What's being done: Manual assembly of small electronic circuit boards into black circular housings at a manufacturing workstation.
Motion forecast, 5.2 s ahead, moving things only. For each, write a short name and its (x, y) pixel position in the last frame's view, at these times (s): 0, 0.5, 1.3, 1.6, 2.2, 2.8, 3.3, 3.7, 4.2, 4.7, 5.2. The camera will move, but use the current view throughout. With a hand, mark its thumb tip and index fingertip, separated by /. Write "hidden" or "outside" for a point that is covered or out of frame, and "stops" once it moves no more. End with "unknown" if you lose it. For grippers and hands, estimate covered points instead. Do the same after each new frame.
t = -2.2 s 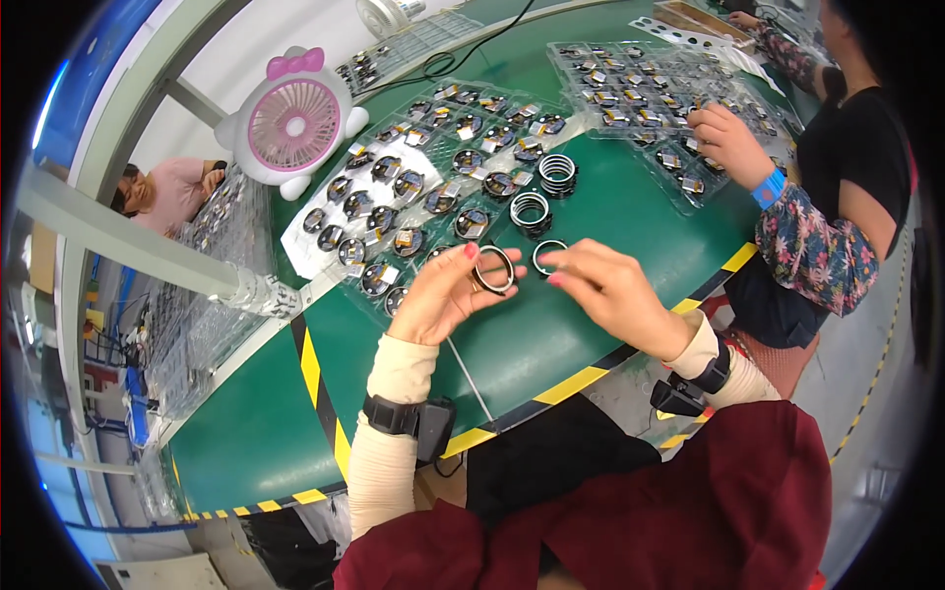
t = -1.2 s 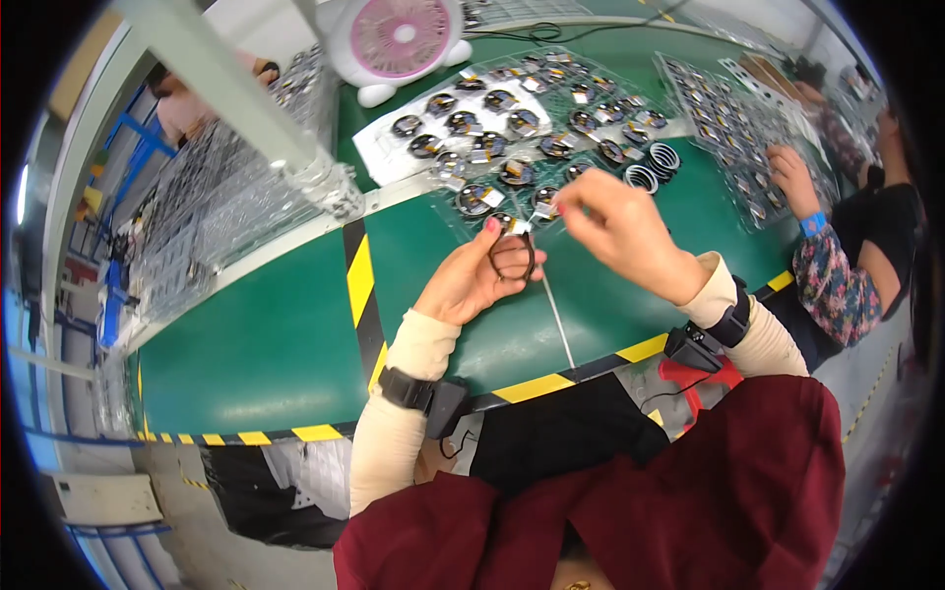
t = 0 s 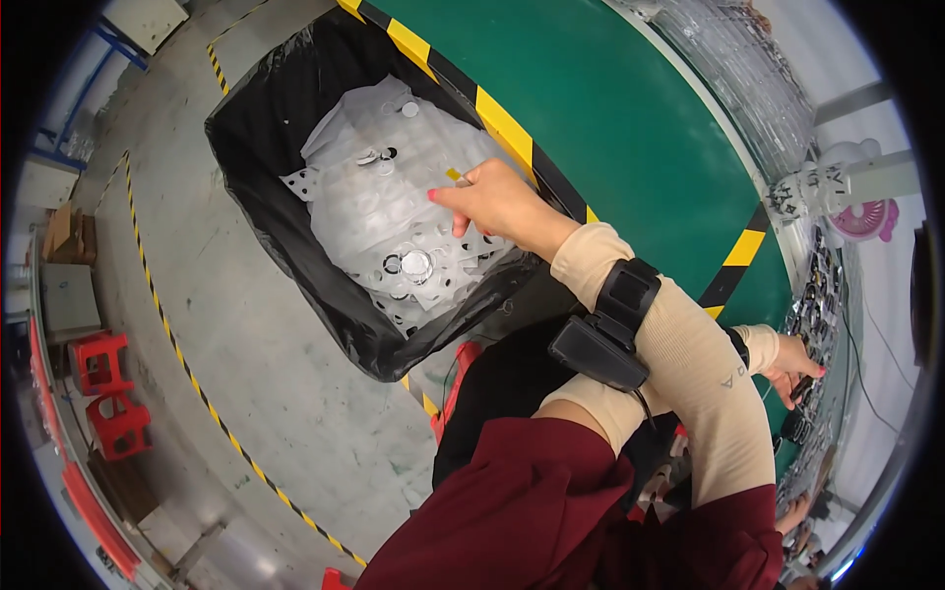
black ring housing: (802, 388) (791, 383) (771, 376) (774, 392) (782, 362) (791, 363) (791, 374) (796, 373) (799, 378) stops
round black circuit module with battery: hidden hidden (735, 464) (762, 439) (803, 360) (805, 378) (799, 377) (796, 376) (799, 380) stops
metal tweezers: (462, 181) (798, 215) (745, 481) (772, 458) (793, 391) (800, 402) (794, 406) (791, 404) (789, 411) (784, 418) (784, 422)
left hand: (817, 369)/(804, 387) (810, 350)/(811, 382) (790, 357)/(781, 380) (794, 385)/(788, 390) (799, 352)/(794, 357) (805, 341)/(802, 361) (802, 358)/(797, 364) (797, 372)/(796, 353) (801, 379)/(798, 354) (802, 386)/(800, 358) (799, 387)/(802, 359)
right hand: (451, 216)/(450, 213) (790, 227)/(770, 230) (745, 474)/(751, 476) (769, 451)/(777, 443) (797, 383)/(794, 355) (808, 397)/(808, 361) (788, 387)/(810, 375) (784, 389)/(807, 384) (786, 390)/(809, 388) (784, 393)/(807, 391) (784, 397)/(808, 394)

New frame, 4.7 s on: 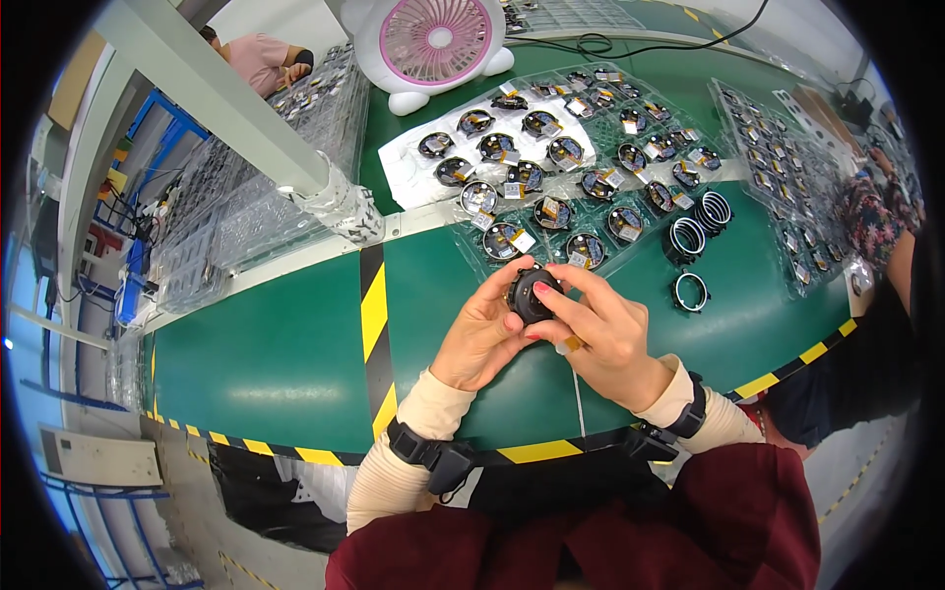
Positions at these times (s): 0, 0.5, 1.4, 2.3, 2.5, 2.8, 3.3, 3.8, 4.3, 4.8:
metal tweezers: (570, 341) (568, 350) (579, 304) (584, 309) (587, 308) (586, 301) (586, 285) (601, 273) (584, 287) (584, 288)
left hand: (516, 315)/(528, 257) (514, 321)/(526, 259) (525, 308)/(522, 258) (537, 315)/(538, 274) (538, 314)/(539, 275) (537, 314)/(540, 275) (525, 295)/(527, 259) (500, 288)/(516, 255) (524, 301)/(523, 270) (512, 298)/(505, 269)
right hand: (537, 326)/(548, 287) (540, 330)/(549, 291) (543, 309)/(545, 277) (555, 302)/(562, 292) (553, 304)/(561, 293) (549, 307)/(556, 291) (545, 293)/(542, 273) (554, 280)/(545, 270) (548, 291)/(541, 267) (541, 302)/(534, 276)

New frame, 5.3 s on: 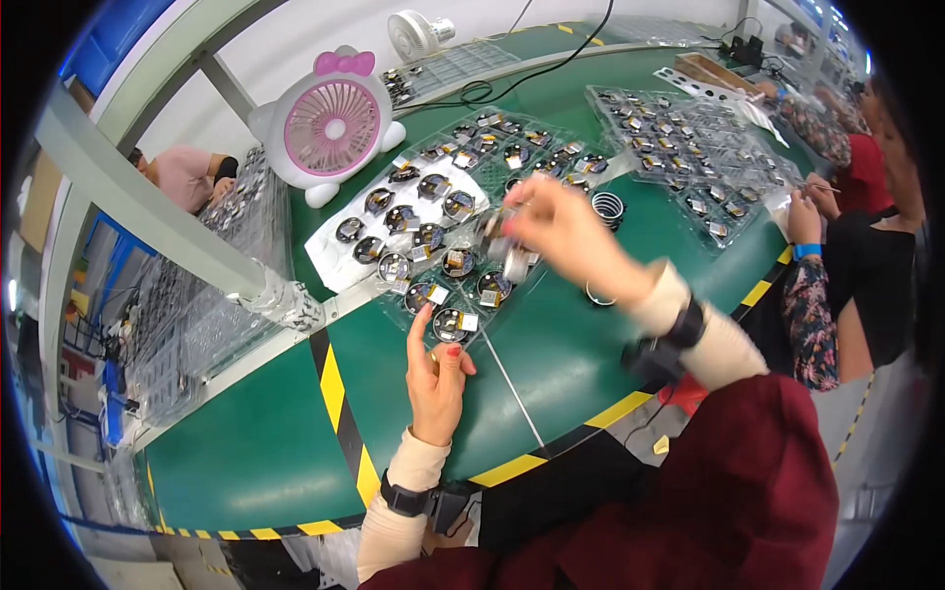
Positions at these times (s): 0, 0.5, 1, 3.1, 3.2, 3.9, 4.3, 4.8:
black ring housing: (499, 233) (522, 153) (579, 179) hidden hidden hidden hidden hidden
round black circuit module with battery: (499, 233) (522, 153) (579, 179) hidden hidden hidden hidden hidden
metal tweezers: hidden hidden hidden (418, 394) (419, 386) (422, 361) (356, 312) (389, 313)
black ring housing with white liner: (600, 292) (600, 292) (600, 292) (634, 269) (643, 258) (660, 240) hidden hidden
left hand: (452, 343)/(430, 310) (469, 347)/(464, 319) (480, 393)/(484, 382) (423, 409)/(434, 404) (422, 407)/(434, 402) (434, 373)/(421, 365) (372, 319)/(372, 314) (408, 327)/(374, 308)
right hand: (509, 226)/(511, 210) (532, 151)/(536, 146) (668, 287)/(667, 283) (636, 301)/(637, 281) (634, 302)/(637, 282) (602, 373)/(606, 369) (611, 278)/(615, 268) (570, 139)/(581, 136)

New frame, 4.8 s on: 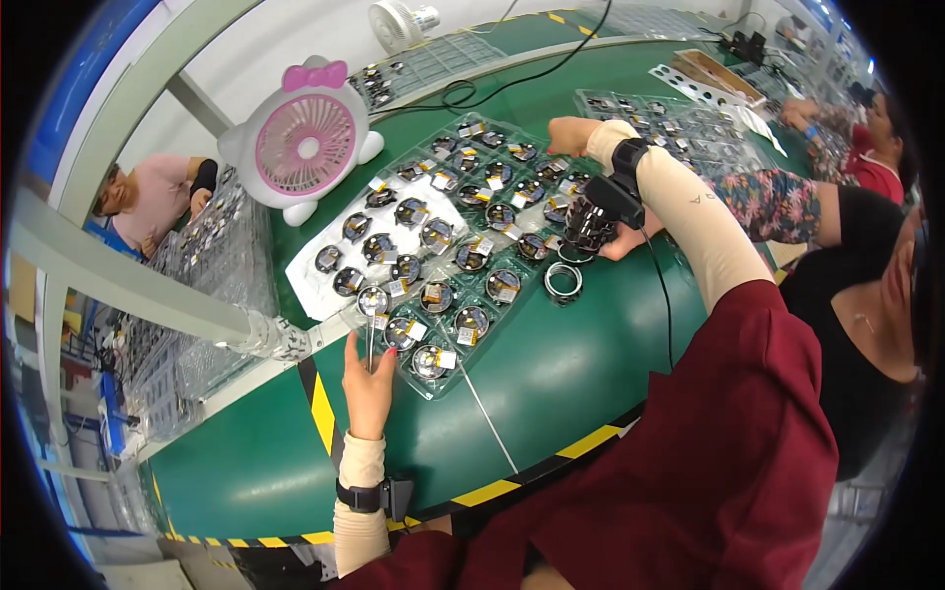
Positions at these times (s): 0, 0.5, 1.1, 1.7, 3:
metal tweezers: (371, 339) (355, 321) (340, 297) (338, 280) (310, 296)
clear plastic tray of round modules: (464, 243) (462, 239) (465, 237) (469, 233) (380, 259)
left hand: (389, 354)/(356, 334) (370, 339)/(340, 316) (358, 318)/(332, 291) (356, 298)/(336, 267) (304, 295)/(320, 288)
right hand: (551, 152)/(564, 148) (563, 145)/(572, 146) (586, 141)/(593, 144) (610, 141)/(617, 143) (366, 264)/(363, 243)

